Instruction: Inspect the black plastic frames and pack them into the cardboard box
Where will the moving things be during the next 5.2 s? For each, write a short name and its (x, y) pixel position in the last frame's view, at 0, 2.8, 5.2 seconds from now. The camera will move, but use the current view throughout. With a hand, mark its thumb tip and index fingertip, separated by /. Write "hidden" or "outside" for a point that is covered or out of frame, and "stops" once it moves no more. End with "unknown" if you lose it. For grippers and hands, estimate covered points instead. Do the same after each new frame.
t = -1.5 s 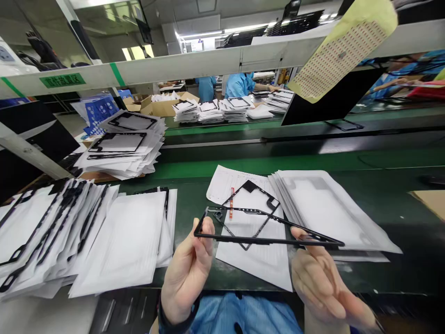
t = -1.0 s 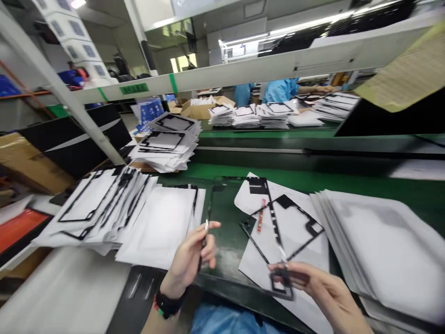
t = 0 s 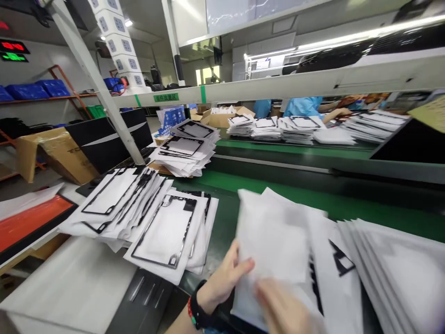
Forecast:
black plastic frame: hidden (344, 319) (277, 301)
white foam sleeve: (275, 260) (168, 234) (168, 234)
right hand: (273, 295)/(262, 290) (363, 331)/(343, 315) unknown

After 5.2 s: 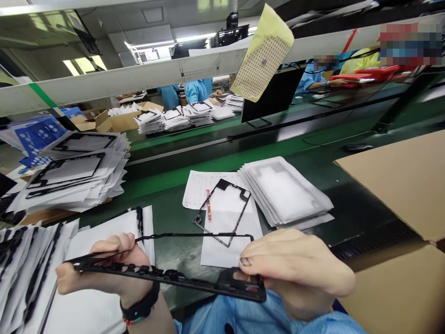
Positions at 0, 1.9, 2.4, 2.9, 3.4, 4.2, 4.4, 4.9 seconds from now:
black plastic frame: (167, 264) (196, 220) (190, 219) (203, 213) (150, 247) (162, 236) (165, 234) (179, 214)
left hand: (57, 271)/(117, 256) (134, 243)/(126, 249) (148, 236)/(141, 239) (137, 241)/(141, 234) (144, 269)/(155, 260) (130, 239)/(149, 212) (104, 242)/(129, 208) (146, 202)/(161, 199)
right hand: (253, 288)/(232, 266) (317, 250)/(253, 197) unknown

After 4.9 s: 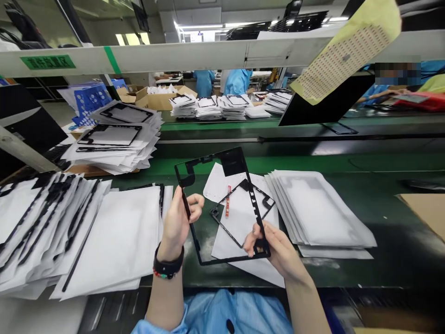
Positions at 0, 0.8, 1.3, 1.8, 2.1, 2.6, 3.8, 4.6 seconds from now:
black plastic frame: (222, 206) (234, 200) (149, 207) (119, 228) (119, 228) (119, 228) hidden hidden
black plastic frame: hidden hidden hidden hidden hidden (244, 210) (272, 257) (257, 242)
white foam sleeve: (321, 208) (321, 208) (308, 203) (289, 206) (235, 223) (165, 203) (130, 232) (130, 232)
left hand: (183, 184)/(198, 184) (203, 206)/(205, 190) (126, 216)/(125, 205) (177, 214)/(168, 201) (216, 219)/(217, 216) (148, 213)/(144, 219) (224, 309)/(196, 206) (199, 240)/(221, 209)
right hand: (262, 223)/(255, 235) (265, 218)/(254, 222) (303, 201)/(308, 204) (278, 209)/(284, 212) (250, 224)/(248, 219) (265, 214)/(262, 213) (264, 229)/(264, 234) (261, 232)/(255, 232)

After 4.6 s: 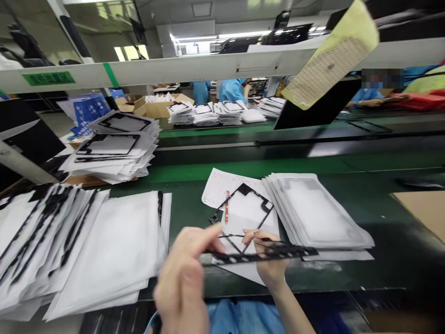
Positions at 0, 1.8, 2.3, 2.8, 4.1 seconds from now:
black plastic frame: (254, 249) hidden (221, 275) (208, 266) (253, 237)

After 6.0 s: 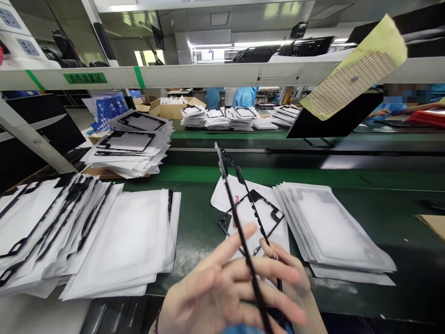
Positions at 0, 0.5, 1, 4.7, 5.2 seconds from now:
black plastic frame: (250, 241) (236, 223) (238, 210) hidden hidden
left hand: (220, 259)/(259, 224) (196, 205)/(199, 191) (194, 206)/(208, 188) unknown
right hand: (270, 240)/(274, 259) (281, 251)/(267, 254) (271, 236)/(257, 236) unknown

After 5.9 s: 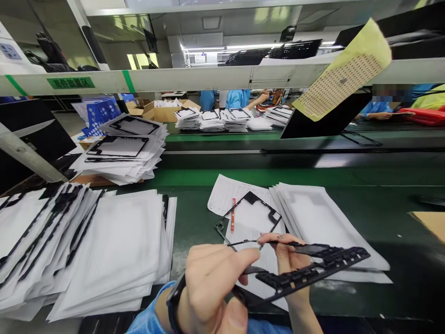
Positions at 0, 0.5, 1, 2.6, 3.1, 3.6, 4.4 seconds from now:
black plastic frame: (296, 267) (288, 248) (272, 288) (241, 291) (229, 219) (251, 236) (292, 259)
left hand: (246, 307)/(266, 255) (229, 238)/(225, 200) (245, 282)/(252, 255) unknown
right hand: (279, 241)/(277, 240) (313, 255)/(302, 248) (308, 279)/(290, 272) outside/(327, 330) (300, 217)/(289, 240) (362, 291)/(303, 237) unknown

